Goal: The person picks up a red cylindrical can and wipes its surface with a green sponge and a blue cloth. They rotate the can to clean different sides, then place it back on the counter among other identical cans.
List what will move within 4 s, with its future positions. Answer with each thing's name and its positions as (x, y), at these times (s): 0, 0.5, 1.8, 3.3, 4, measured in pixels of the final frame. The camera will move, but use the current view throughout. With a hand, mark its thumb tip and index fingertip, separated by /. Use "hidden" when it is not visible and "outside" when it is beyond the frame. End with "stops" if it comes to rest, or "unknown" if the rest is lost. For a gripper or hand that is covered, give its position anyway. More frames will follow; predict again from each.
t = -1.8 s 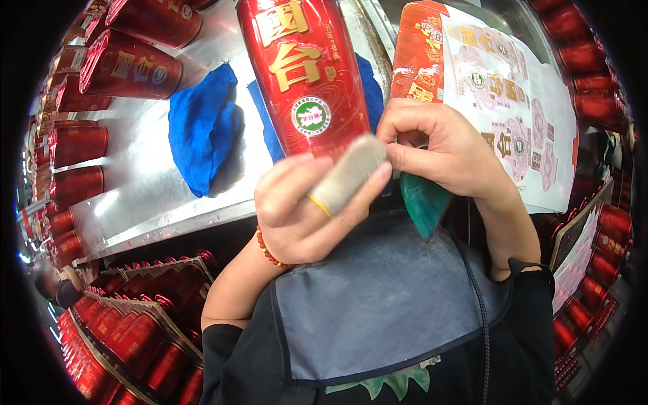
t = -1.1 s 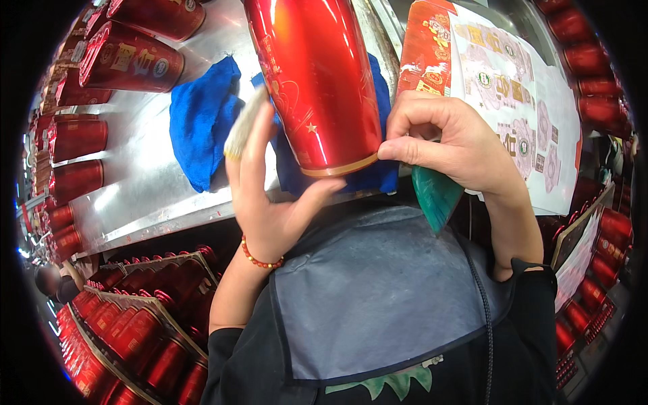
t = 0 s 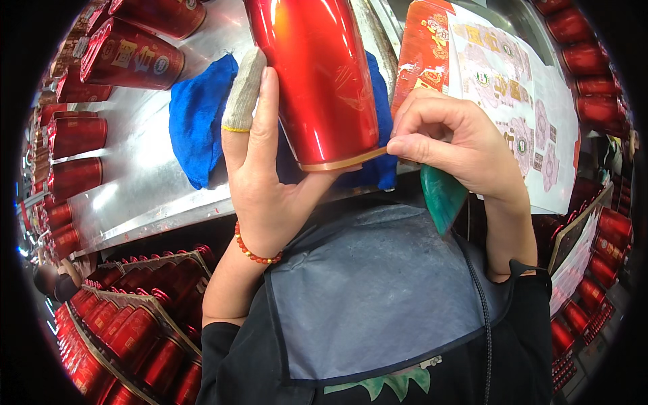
green plastic scraper: (442, 194) (431, 196) (429, 197) (423, 190) (426, 188)
thin gold decal strip: (346, 162) (345, 166) (370, 155) (346, 159) (350, 163)
left hand: (346, 155)/(271, 65) (320, 190)/(300, 149) (348, 194)/(367, 183) (332, 159)/(264, 85) (322, 204)/(334, 191)
right hand: (394, 149)/(401, 151) (376, 153)/(391, 154) (380, 152)/(390, 149) (371, 146)/(357, 93) (374, 148)/(362, 94)

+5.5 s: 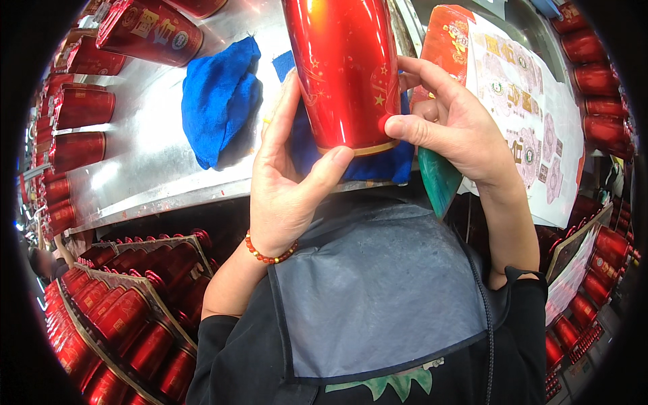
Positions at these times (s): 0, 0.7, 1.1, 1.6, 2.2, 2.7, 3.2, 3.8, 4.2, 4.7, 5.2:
red cylindrical can with gold lettering: hidden (344, 62) (345, 62) (346, 61) (347, 57) (349, 60) (347, 58) (342, 50) stops
green plastic scraper: hidden (440, 176) (440, 176) (469, 117) (446, 102) (446, 101) (456, 62) (442, 45) (431, 41) (437, 40) (437, 33)
thin gold decal strip: hidden (364, 151) (365, 151) (365, 151) (362, 147) (371, 149) (375, 146) (375, 147) (384, 142) (377, 143) (375, 142)

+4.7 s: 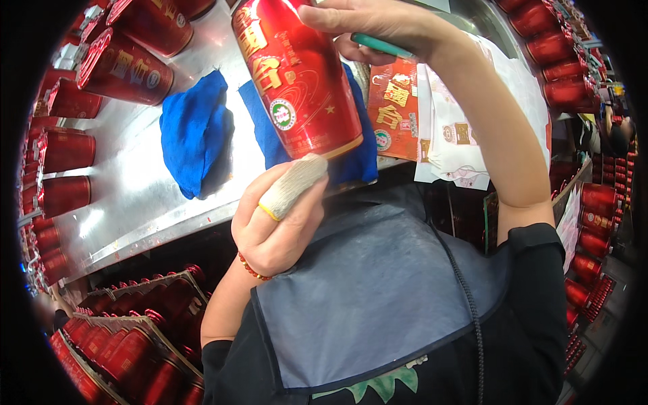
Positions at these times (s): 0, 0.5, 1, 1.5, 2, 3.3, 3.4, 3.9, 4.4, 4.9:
green plastic scraper: (382, 46) (381, 39) (377, 55) (413, 182) (411, 177) (415, 173) (413, 179) (411, 181) (382, 69) (381, 76)
thin gold decal strip: (342, 150) (340, 148) (334, 152) (336, 152) (337, 154) (321, 162) (322, 162) (331, 160) stops
left hand: (304, 196)/(320, 175) (305, 192)/(324, 175) (293, 192)/(307, 174) (324, 154)/(248, 87) (326, 157)/(246, 86) (322, 166)/(254, 90) (316, 167)/(253, 91) (321, 161)/(252, 91) (297, 195)/(309, 182) (315, 170)/(312, 134)
right hand: (285, 48)/(304, 44) (295, 35)/(292, 41) (298, 39)/(298, 30) (347, 153)/(337, 95) (347, 149)/(333, 94) (351, 142)/(336, 88) (349, 153)/(337, 88) (348, 156)/(333, 88) (309, 50)/(298, 49) (294, 51)/(305, 38)

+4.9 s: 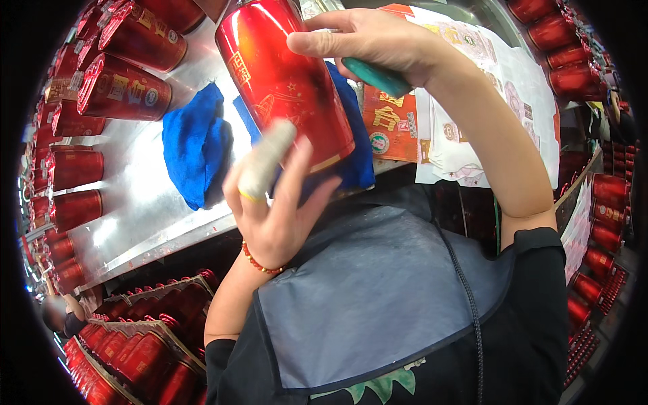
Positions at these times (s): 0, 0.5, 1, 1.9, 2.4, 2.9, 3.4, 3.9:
green plastic scraper: (376, 77) (420, 179) (411, 179) (421, 180) (415, 182) (405, 185) (421, 175) (410, 183)
thin gold decal strip: (327, 163) (308, 171) (314, 169) (320, 168) (324, 166) (308, 170) (321, 168) (324, 166)
left hand: (315, 177)/(305, 144) (307, 164)/(251, 118) (317, 162)/(264, 114) (317, 170)/(272, 106) (300, 170)/(281, 114) (304, 173)/(287, 118) (285, 171)/(259, 123) (312, 165)/(259, 117)
right hand: (279, 63)/(298, 43) (354, 162)/(337, 100) (337, 163)/(331, 100) (350, 161)/(334, 95) (345, 162)/(333, 95) (338, 165)/(332, 74) (351, 148)/(345, 79) (341, 164)/(337, 88)

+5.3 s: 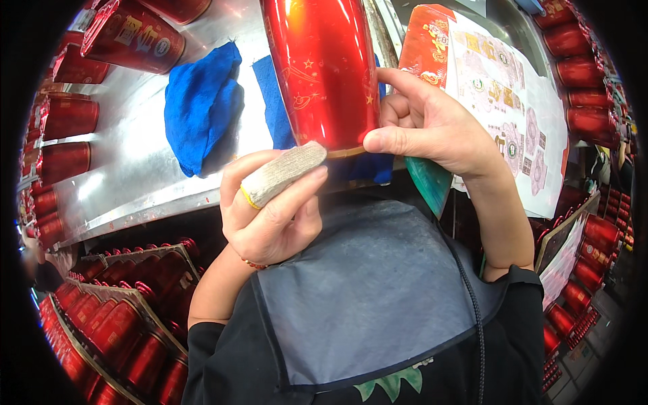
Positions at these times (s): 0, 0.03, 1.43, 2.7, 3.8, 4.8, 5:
green plastic scraper: (429, 181) (429, 182) (426, 134) (403, 173) (403, 166) (396, 159) (416, 148)
thin gold decal strip: (344, 153) (344, 153) (352, 148) (346, 150) hidden (309, 152) (353, 148)
left hand: (300, 185)/(321, 168) (301, 184)/(322, 169) (330, 145)/(271, 64) (338, 149)/(276, 63) unknown
right hand: (364, 146)/(363, 81) (364, 145)/(362, 81) (429, 114)/(409, 80) (392, 168)/(389, 126) (398, 164)/(394, 123) (388, 156)/(377, 116) (412, 130)/(401, 100)

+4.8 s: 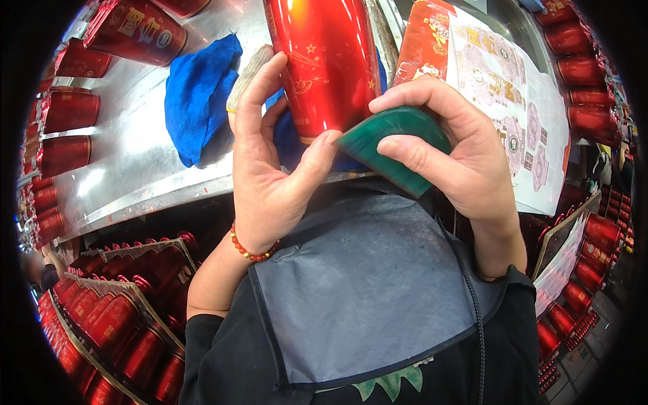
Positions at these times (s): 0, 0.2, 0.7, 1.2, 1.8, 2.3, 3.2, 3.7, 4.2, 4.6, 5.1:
green plastic scraper: (397, 148) (417, 136) (425, 140) (407, 163) (408, 161) (407, 161) (409, 163) (432, 71) (377, 55) (396, 28) (393, 21)
thin gold decal strip: (309, 141) (354, 136) (349, 138) (354, 136) (354, 137) (341, 142) (351, 140) (349, 136) (370, 130) (355, 132) (351, 133)
right hand: (389, 144)/(378, 105) (412, 118)/(401, 89) (414, 86)/(393, 97) (368, 116)/(379, 93) (365, 116)/(379, 97) (367, 117)/(378, 98) (363, 116)/(375, 100) (370, 26)/(365, 26) (293, 14)/(290, 3) outside/(294, 3) outside

